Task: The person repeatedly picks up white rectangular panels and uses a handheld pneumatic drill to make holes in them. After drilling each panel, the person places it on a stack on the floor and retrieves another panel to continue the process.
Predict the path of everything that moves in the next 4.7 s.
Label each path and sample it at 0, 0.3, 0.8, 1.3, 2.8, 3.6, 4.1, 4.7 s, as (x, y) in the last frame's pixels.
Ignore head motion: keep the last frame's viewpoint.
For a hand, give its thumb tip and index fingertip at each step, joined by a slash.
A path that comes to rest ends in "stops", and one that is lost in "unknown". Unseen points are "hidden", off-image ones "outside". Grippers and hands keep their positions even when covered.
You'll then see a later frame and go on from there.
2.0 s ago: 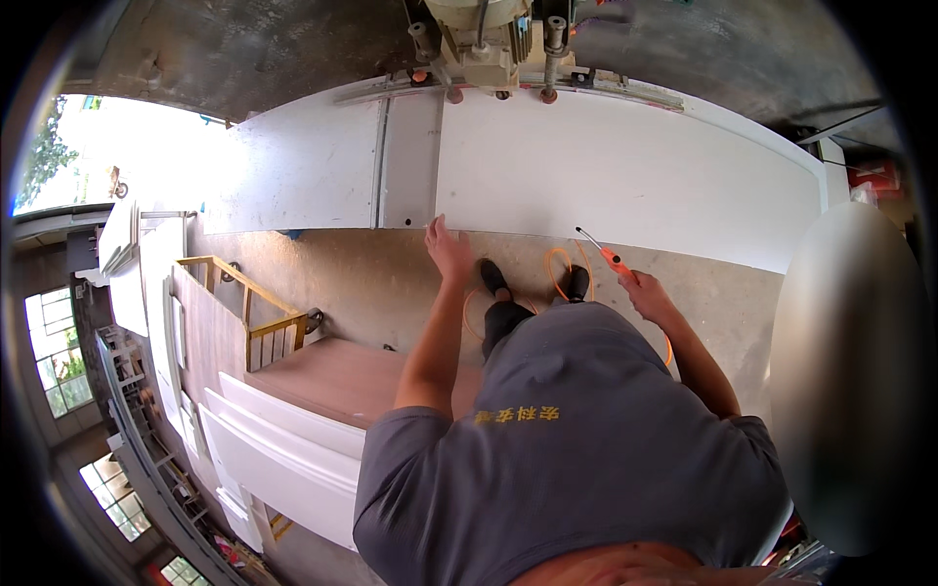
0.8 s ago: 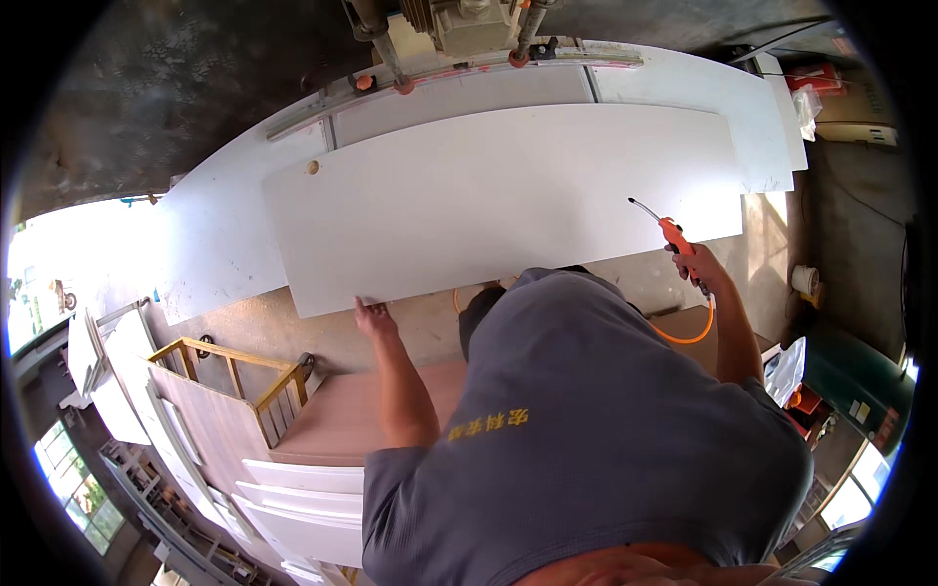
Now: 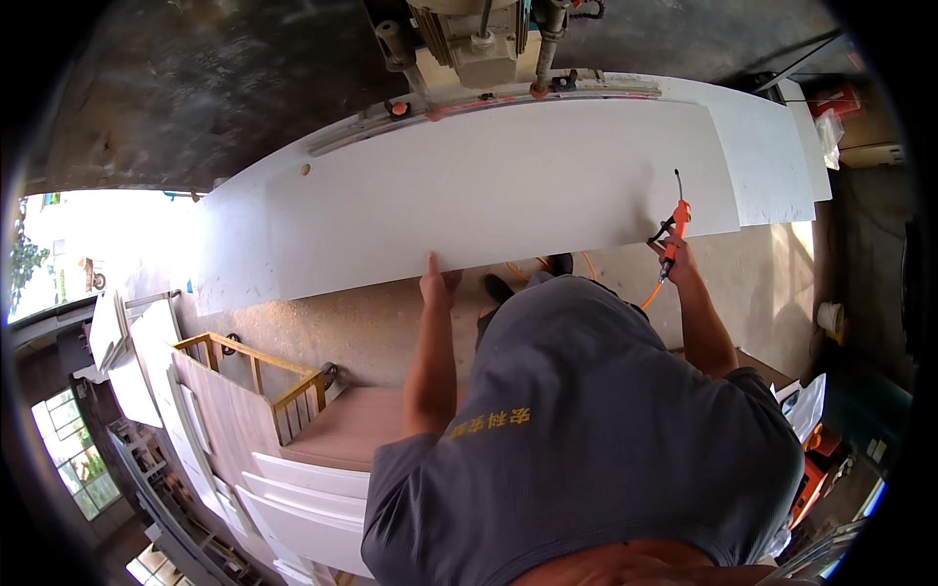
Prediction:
orange air gun with hose: (679, 221) (674, 211) (665, 211) (591, 239) (604, 218) (406, 205) (669, 215) (730, 210)
left hand: (430, 254)/(446, 257) (429, 247)/(448, 257) (446, 250)/(461, 267) (482, 245)/(499, 260) (486, 264)/(491, 270) (456, 283)/(459, 283) (479, 267)/(483, 269) (498, 257)/(513, 268)
right hand: (667, 239)/(663, 223) (664, 229)/(659, 217) (657, 235)/(654, 226) (593, 251)/(595, 259) (610, 229)/(609, 240) (412, 221)/(445, 231) (680, 200)/(679, 215) (725, 227)/(724, 222)

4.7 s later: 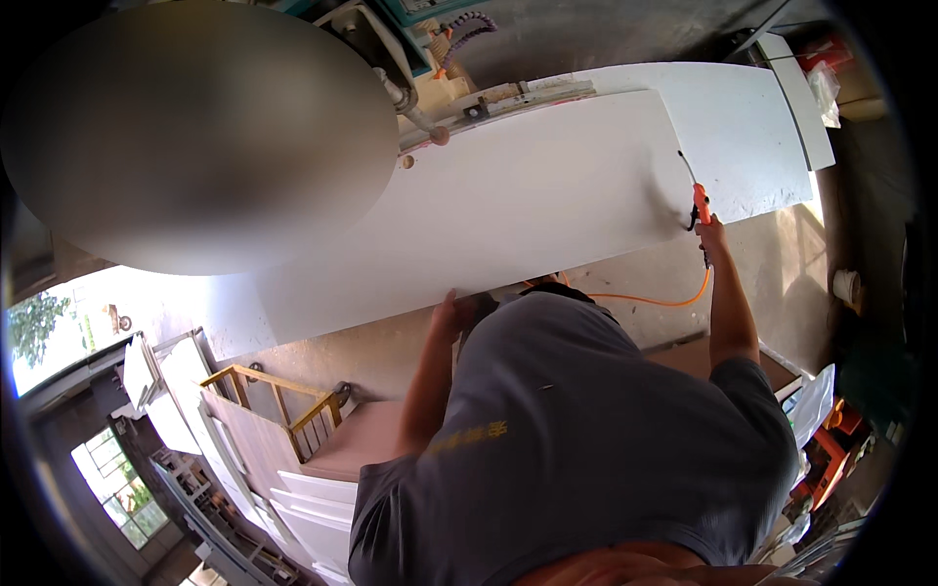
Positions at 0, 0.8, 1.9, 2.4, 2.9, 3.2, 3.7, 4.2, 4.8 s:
long white panel: (440, 220) (341, 259) (307, 282) (316, 270) (318, 274) (318, 274) (318, 274) (317, 279) (324, 263)
orange air gun with hose: (702, 205) (578, 231) (500, 252) (518, 258) (507, 266) (520, 261) (536, 275) (572, 291) (622, 282)
left hand: (453, 291)/(469, 298) (408, 297)/(423, 306) (376, 301)/(387, 311) (418, 291)/(434, 297) (422, 294)/(432, 297) (423, 300)/(429, 298) (457, 298)/(461, 295) (514, 265)/(494, 227) (380, 309)/(377, 314)
right hand: (697, 226)/(697, 219) (584, 256)/(581, 244) (509, 278)/(506, 260) (512, 277)/(521, 263) (508, 278)/(516, 274) (521, 272)/(525, 277) (541, 287)/(544, 297) (574, 301)/(573, 305) (630, 277)/(627, 296)

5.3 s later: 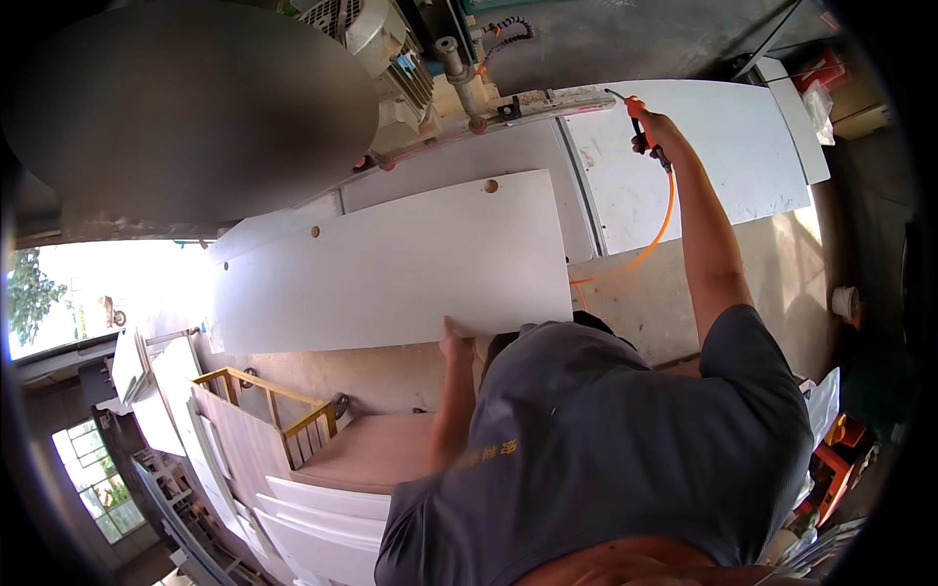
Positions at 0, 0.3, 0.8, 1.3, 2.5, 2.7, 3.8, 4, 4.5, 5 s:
long white panel: (359, 278) (361, 284) (360, 287) (363, 282) (382, 287) (372, 290) (341, 305) (360, 307) (308, 310) (264, 335)
orange air gun with hose: (639, 117) (578, 102) (621, 133) (584, 253) (337, 248) (295, 277) (283, 213) (340, 204) (554, 248) (551, 232)
left hand: (442, 318)/(451, 317) (446, 331)/(449, 333) (444, 345)/(444, 346) (397, 329)/(406, 330) (321, 362)/(338, 361) (311, 366)/(325, 364) (281, 382)/(291, 373) (269, 381)/(280, 374) (298, 369)/(308, 361) (248, 382)/(249, 379)
right hand: (630, 110)/(629, 127) (564, 92)/(580, 109) (622, 120)/(620, 133) (592, 243)/(590, 255) (327, 250)/(356, 256) (290, 279)/(306, 279) (278, 214)/(289, 209) (335, 208)/(347, 206) (539, 262)/(545, 259) (550, 237)/(550, 244)

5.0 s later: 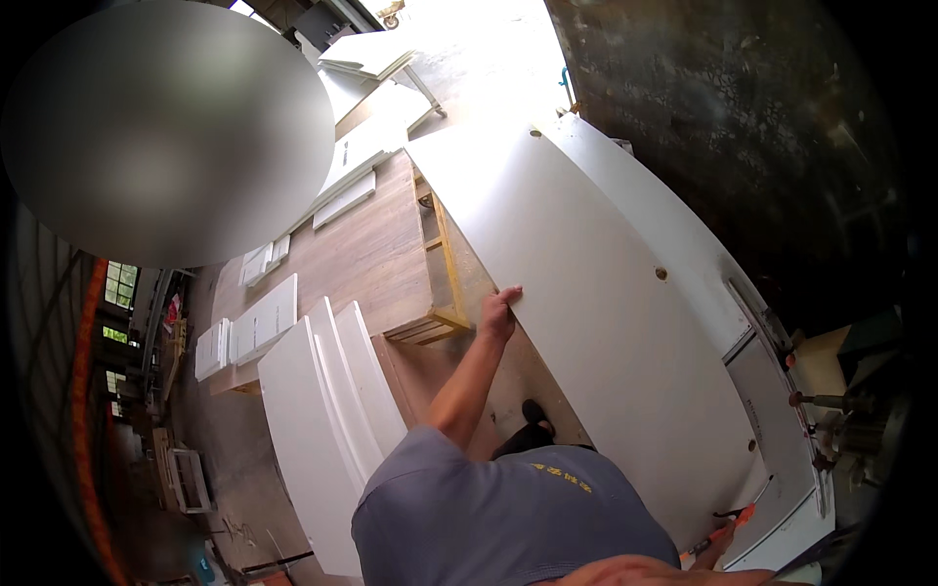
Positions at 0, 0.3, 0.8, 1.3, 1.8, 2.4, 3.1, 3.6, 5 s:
long white panel: (594, 300) (460, 250) (297, 340) (309, 418) (334, 446) (324, 462) (302, 444) (309, 447) (343, 416)
orange air gun with hose: (737, 520) (735, 449) (586, 189) (360, 182) (309, 242) (286, 287) (314, 295) (308, 312) (420, 179)
left hand: (515, 288)/(516, 285) (356, 286)/(360, 276) (280, 415)/(279, 408) (344, 472)/(340, 469) (396, 484)/(396, 489) (378, 493)/(390, 483) (374, 445)/(380, 438) (360, 450)/(365, 442) (392, 240)/(396, 243)
right hand: (734, 521)/(727, 522) (734, 448)/(728, 446) (580, 196)/(581, 207) (350, 193)/(358, 196) (313, 246)/(320, 245) (292, 289)/(296, 287) (319, 301)/(321, 303) (312, 318)/(314, 320) (422, 187)/(422, 187)

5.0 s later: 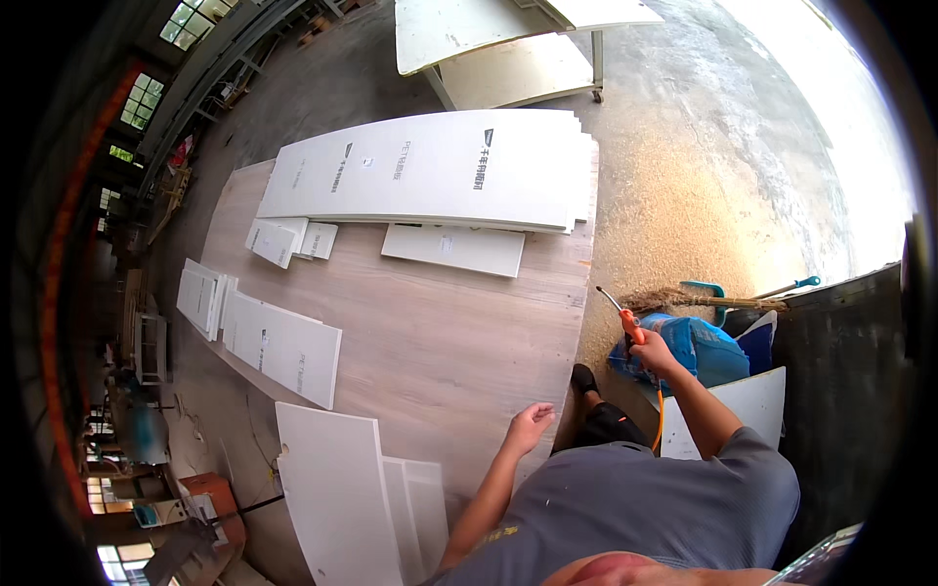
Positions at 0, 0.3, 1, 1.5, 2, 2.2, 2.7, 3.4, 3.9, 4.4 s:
orange air gun with hose: (632, 327) (598, 325) (591, 272) (587, 275) (569, 290) (563, 280) (557, 277) (579, 277) (640, 310) (655, 231)
left hand: (550, 414)/(549, 407) (520, 415)/(515, 410) (539, 439)/(516, 437) (534, 436)/(512, 433) (552, 445)/(523, 442) (556, 442)/(521, 440) (551, 440)/(516, 435) (552, 436)/(518, 438) (518, 330)/(524, 322) (555, 222)/(540, 239)
right hand: (630, 352)/(625, 342) (603, 347)/(597, 339) (599, 295)/(591, 281) (589, 298)/(584, 282) (587, 302)/(572, 287) (584, 296)/(568, 283) (579, 292)/(560, 276) (595, 294)/(583, 288) (644, 323)/(643, 324) (656, 243)/(656, 247)

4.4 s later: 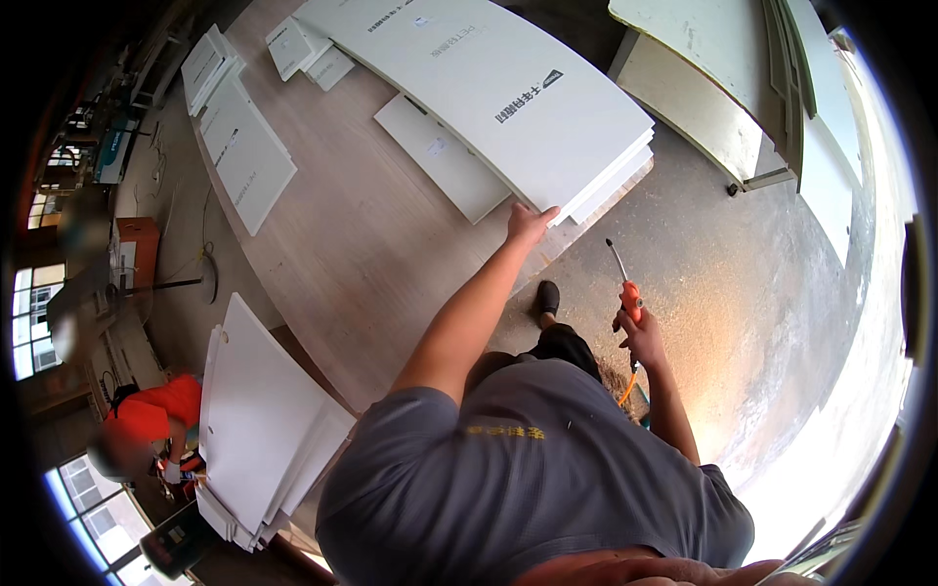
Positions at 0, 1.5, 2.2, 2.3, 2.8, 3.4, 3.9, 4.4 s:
long white panel with printed film: (462, 59) (477, 105) (519, 120) (568, 115) (616, 105) (565, 175) (679, 259) (762, 567)
orange air gun with hose: (630, 302) (637, 295) (711, 347) (743, 352) (816, 378) (702, 502) (580, 514) outside
left hand: (553, 210)/(529, 211) (500, 228)/(505, 227) (552, 157)/(528, 127) (593, 124)/(546, 93) (555, 102)/(546, 113) (523, 76)/(549, 78) (752, 129)/(757, 145) (761, 547)/(786, 518)
right hand: (620, 314)/(619, 314) (623, 315)/(636, 284) (691, 361)/(699, 351) (707, 355)/(718, 349) (783, 366)/(796, 357) (668, 471)/(687, 473) (557, 504)/(564, 513) outside

